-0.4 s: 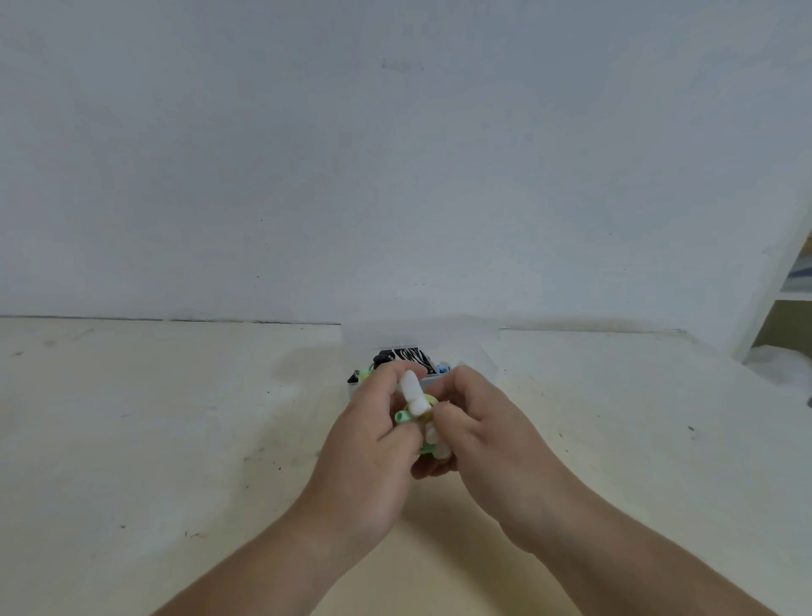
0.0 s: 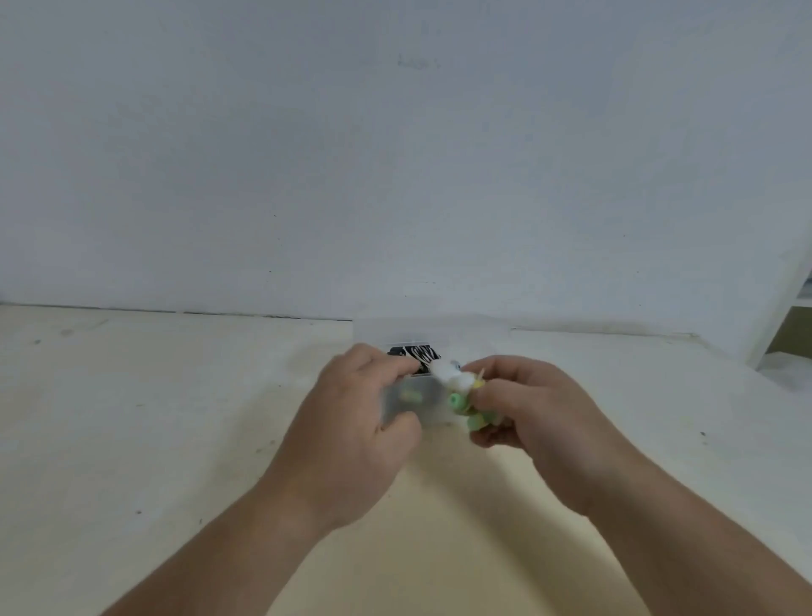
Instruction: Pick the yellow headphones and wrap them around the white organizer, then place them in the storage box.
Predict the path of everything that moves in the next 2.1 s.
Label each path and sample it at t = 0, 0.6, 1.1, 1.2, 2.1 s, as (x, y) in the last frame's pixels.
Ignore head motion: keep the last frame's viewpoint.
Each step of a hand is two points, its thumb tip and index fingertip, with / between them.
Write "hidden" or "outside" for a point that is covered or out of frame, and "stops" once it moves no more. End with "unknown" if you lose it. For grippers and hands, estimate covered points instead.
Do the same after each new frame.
yellow headphones wrapped on white organizer: (466, 392) (479, 328) (458, 355) (450, 352) hidden
translucent storage box with hinged lid: (429, 381) (415, 371) (412, 371) (413, 371) (424, 378)
left hand: (407, 413)/(426, 365) (368, 398)/(362, 289) (374, 396)/(362, 291) (376, 398)/(369, 295) (371, 386)/(384, 333)
right hand: (465, 397)/(452, 395) (462, 326)/(484, 321) (487, 369)/(463, 339) (468, 383)/(448, 341) (505, 374)/(476, 336)

